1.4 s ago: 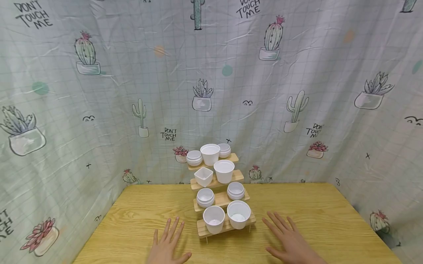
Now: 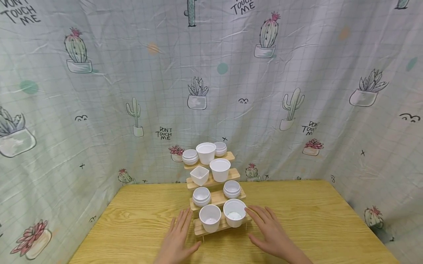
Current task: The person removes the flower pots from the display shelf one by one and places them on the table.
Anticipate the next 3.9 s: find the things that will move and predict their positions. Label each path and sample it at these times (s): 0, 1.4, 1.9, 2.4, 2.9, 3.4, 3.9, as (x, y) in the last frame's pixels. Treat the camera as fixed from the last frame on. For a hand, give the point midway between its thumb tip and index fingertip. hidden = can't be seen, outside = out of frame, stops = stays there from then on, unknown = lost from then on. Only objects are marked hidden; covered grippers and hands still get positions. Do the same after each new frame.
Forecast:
white tapered flower pot: (235, 213) (235, 213) (233, 213) (233, 213) (235, 213) (242, 216) (252, 218)
left hand: (195, 227) (198, 218) stops
right hand: (245, 223) (223, 213) (223, 215) (222, 214) (224, 214) (230, 218) (240, 217)

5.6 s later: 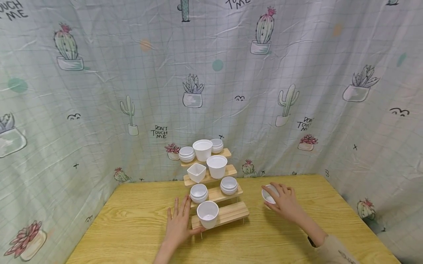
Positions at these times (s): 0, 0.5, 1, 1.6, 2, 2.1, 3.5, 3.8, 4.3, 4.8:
white tapered flower pot: (270, 196) (268, 192) (264, 188) stops
right hand: (262, 195) (260, 190) (256, 185) (254, 182) (254, 181) (254, 182) (255, 183) (254, 184) (254, 186) (252, 192)

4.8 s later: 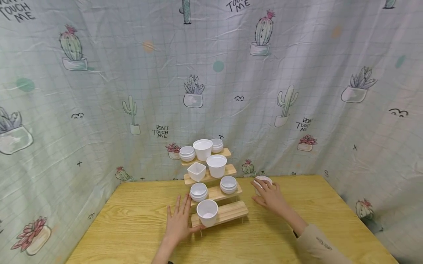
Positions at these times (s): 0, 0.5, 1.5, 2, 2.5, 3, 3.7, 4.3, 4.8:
right hand: (251, 191) (244, 198) (218, 213) (206, 215) (203, 215) (202, 214) (203, 214) (205, 216) (208, 218)

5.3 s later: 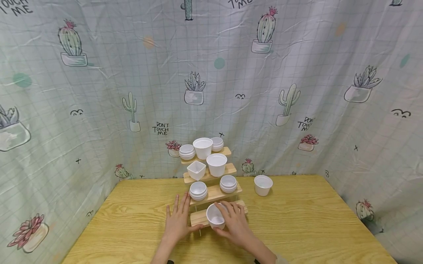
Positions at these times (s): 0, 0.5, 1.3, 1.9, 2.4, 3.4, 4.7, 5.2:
white tapered flower pot: (217, 216) (223, 217) (236, 217) (250, 214) (262, 208) (279, 198) (285, 186) (282, 183)
right hand: (212, 217) (218, 218) (232, 218) (246, 214) (257, 208) (274, 197) (284, 185) (281, 182)

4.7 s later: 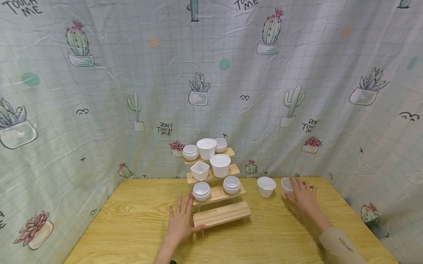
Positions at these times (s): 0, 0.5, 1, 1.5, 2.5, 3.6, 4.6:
right hand: (287, 187) (285, 184) (284, 183) (284, 184) (284, 185) (274, 188) (254, 191)

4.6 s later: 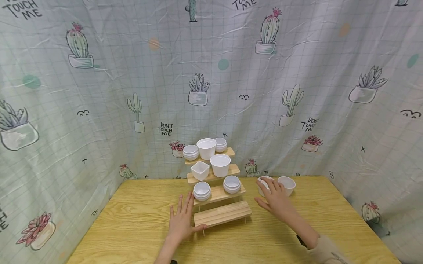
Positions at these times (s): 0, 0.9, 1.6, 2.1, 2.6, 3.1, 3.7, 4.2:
right hand: (254, 190) (229, 193) (225, 191) (224, 190) (225, 189) (225, 189) (227, 190) (230, 194)

